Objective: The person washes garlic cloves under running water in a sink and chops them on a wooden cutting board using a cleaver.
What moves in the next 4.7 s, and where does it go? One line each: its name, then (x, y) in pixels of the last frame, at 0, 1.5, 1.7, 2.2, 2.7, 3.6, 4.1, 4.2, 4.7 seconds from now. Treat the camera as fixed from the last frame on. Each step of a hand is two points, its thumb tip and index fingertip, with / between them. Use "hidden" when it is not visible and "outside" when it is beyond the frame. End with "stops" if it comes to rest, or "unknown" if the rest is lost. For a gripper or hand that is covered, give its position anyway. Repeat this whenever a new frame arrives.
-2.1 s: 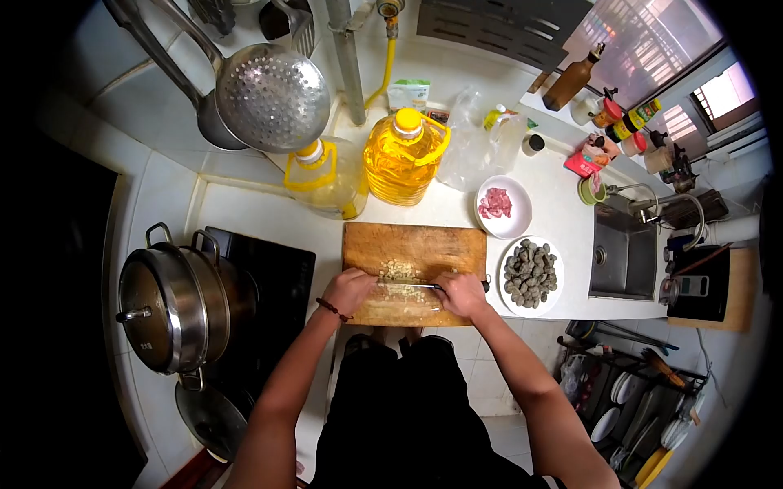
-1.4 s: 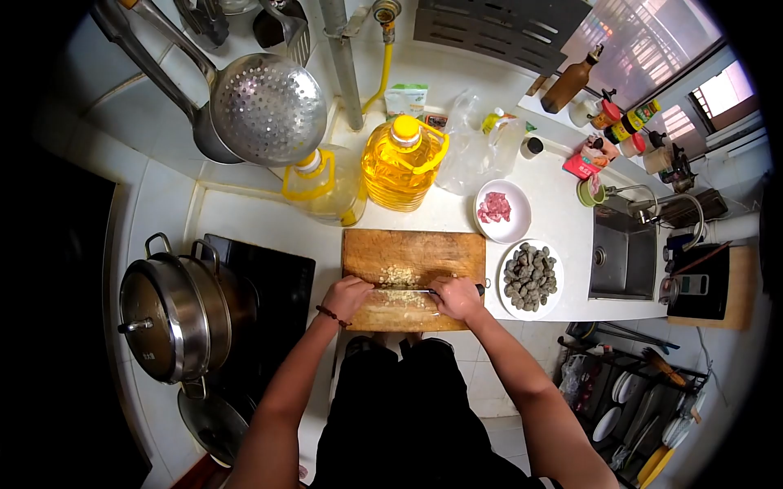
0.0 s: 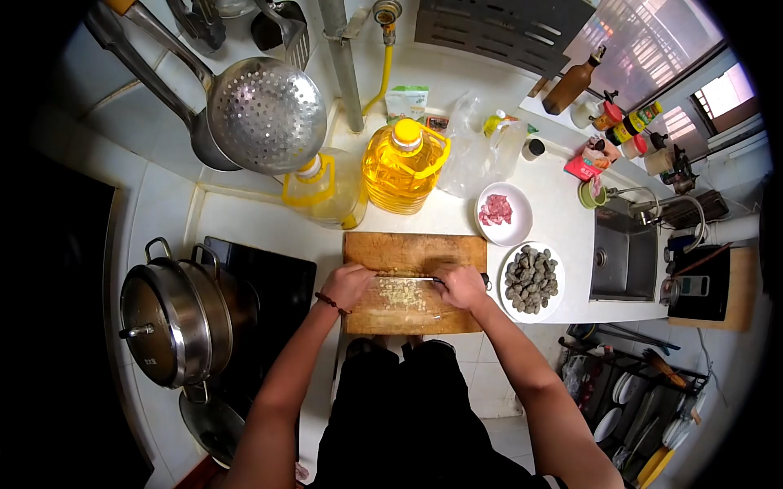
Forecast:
steel cleaver with black handle: (414, 279) (415, 289) (414, 293) (414, 292) (413, 298) (414, 310) (412, 312) stops
left hand: (368, 279)/(372, 274) (372, 286)/(374, 281) (373, 289)/(375, 284) (371, 288)/(373, 283) (371, 295)/(372, 289) (372, 305)/(374, 300) (372, 308)/(374, 303) (371, 309)/(373, 304) (373, 315)/(375, 309)
right hand: (441, 285)/(438, 279) (439, 297)/(439, 291) (438, 302)/(438, 296) (438, 303)/(437, 296) (437, 307)/(435, 299) (438, 317)/(437, 310) (438, 319)/(436, 312) stops

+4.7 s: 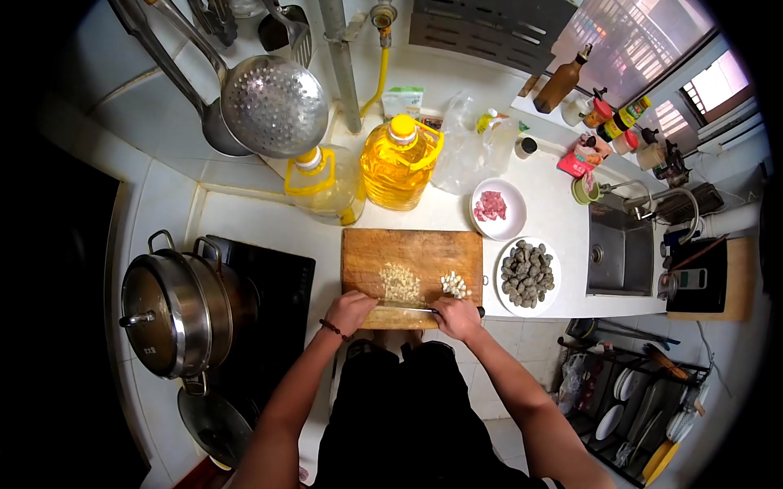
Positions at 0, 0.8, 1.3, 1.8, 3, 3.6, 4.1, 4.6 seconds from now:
steel cleaver with black handle: (412, 308) (412, 303) (432, 286) (438, 288) (430, 290) stops
left hand: (372, 307)/(373, 302) (378, 305)/(376, 293) (422, 328)/(418, 319) (410, 319)/(409, 315) (402, 293)/(402, 290) (409, 287)/(409, 285) (402, 277)/(400, 273) (392, 276)/(391, 272)
right hand: (437, 317)/(435, 309) (441, 318)/(442, 315) (439, 318)/(444, 326) (441, 316)/(445, 324) (427, 320)/(429, 328) (425, 324)/(426, 331) (429, 326)/(433, 334) (433, 326)/(436, 335)

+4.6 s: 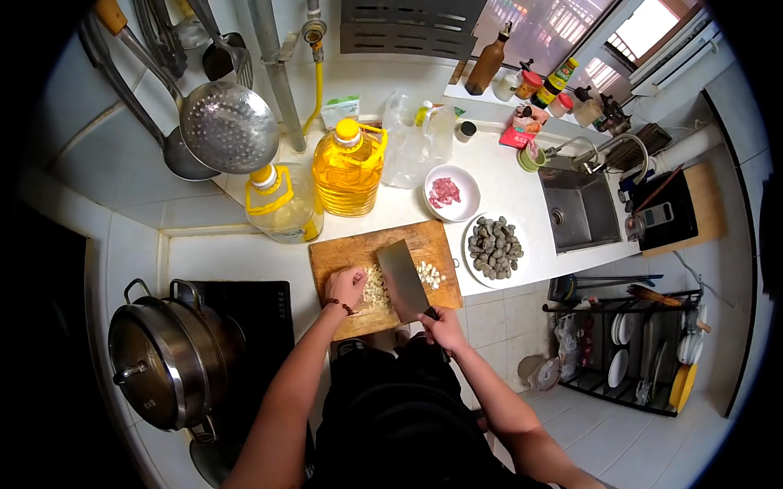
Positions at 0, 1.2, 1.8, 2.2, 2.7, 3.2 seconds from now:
steel cleaver with black handle: (405, 284) (393, 306) (400, 303) stops
left hand: (367, 278)/(364, 275) (361, 287)/(359, 283) (371, 285)/(369, 283) (379, 287)/(376, 284) (380, 286)/(375, 282) (389, 285)/(385, 282)
right hand: (418, 314)/(424, 322) (427, 313)/(415, 301) (433, 311)/(423, 298) (431, 310)/(421, 298) stops

